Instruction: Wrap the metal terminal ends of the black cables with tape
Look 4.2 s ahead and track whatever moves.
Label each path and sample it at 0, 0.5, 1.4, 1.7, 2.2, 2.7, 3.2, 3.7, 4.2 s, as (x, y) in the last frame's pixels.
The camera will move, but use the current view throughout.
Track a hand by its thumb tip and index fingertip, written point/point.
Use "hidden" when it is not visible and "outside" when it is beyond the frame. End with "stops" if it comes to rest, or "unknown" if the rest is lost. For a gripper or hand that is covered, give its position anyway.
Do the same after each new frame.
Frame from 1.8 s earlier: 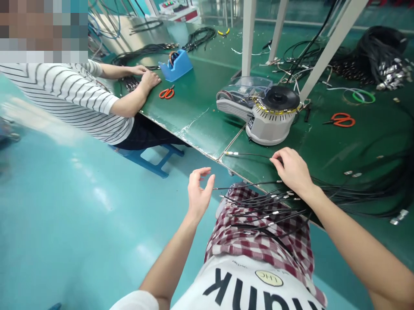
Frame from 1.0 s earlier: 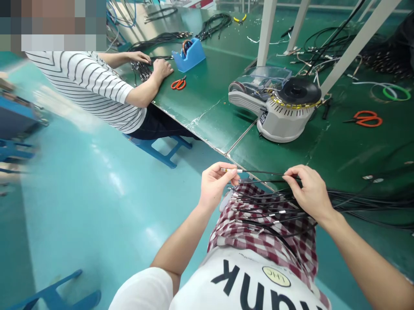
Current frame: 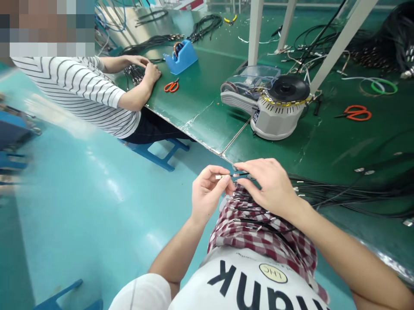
bundle of black cables with metal terminals: (327, 193) (327, 193) (327, 193) (327, 193) (327, 193) (338, 209) (337, 209) (329, 210) (319, 204)
single black cable with metal terminal: (249, 175) (237, 180) (227, 184) (225, 186) (238, 181) hidden hidden hidden hidden
left hand: (228, 177)/(227, 174) (220, 178)/(219, 171) (214, 179)/(217, 194) (215, 179)/(218, 194) (214, 178)/(217, 191) (256, 210)/(247, 181) (260, 231)/(264, 220) (261, 227)/(261, 224) (262, 226)/(257, 226)
right hand: (242, 180)/(238, 169) (234, 184)/(229, 175) (224, 186)/(221, 185) (223, 186)/(220, 187) (244, 181)/(240, 174) (281, 194)/(273, 187) (276, 231)/(271, 228) (259, 230)/(258, 230) (280, 233)/(277, 234)

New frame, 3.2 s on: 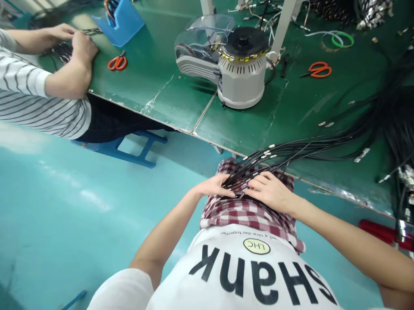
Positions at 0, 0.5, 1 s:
bundle of black cables with metal terminals: (294, 152) (287, 154) (281, 154)
left hand: (237, 196)/(241, 186) (237, 192)/(239, 190) (238, 191)/(235, 193)
right hand: (252, 192)/(248, 192) (236, 195)/(236, 196) (257, 194)/(254, 196)

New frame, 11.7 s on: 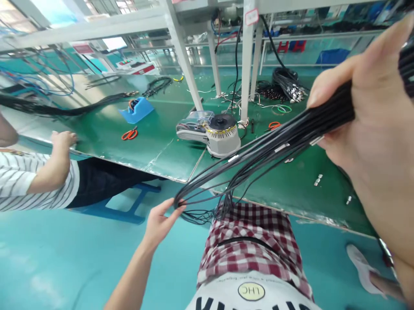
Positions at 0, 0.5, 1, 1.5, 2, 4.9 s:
bundle of black cables with metal terminals: (275, 145) (278, 152) (264, 156) (262, 161) (255, 163) (286, 182)
left hand: (187, 208)/(186, 203) (230, 200)/(235, 194) (218, 196)/(221, 197) (263, 176)/(256, 160) (249, 171)/(247, 168) (291, 160)/(285, 145)

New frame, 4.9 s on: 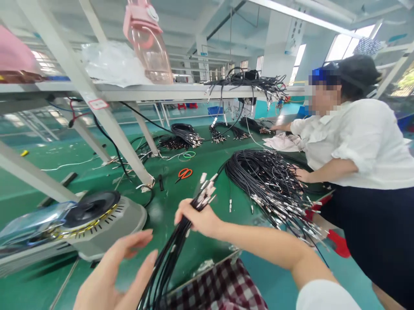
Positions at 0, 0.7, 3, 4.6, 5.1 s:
bundle of black cables with metal terminals: (168, 263) (200, 208) hidden outside outside
left hand: (163, 235)/(158, 217) (231, 160)/(228, 151) unknown
right hand: (179, 203)/(177, 223) (199, 189)/(196, 205) unknown

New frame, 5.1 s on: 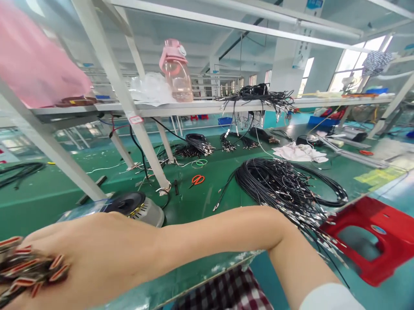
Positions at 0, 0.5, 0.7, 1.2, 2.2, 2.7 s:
bundle of black cables with metal terminals: (64, 289) (60, 286) (39, 307) outside outside (61, 301)

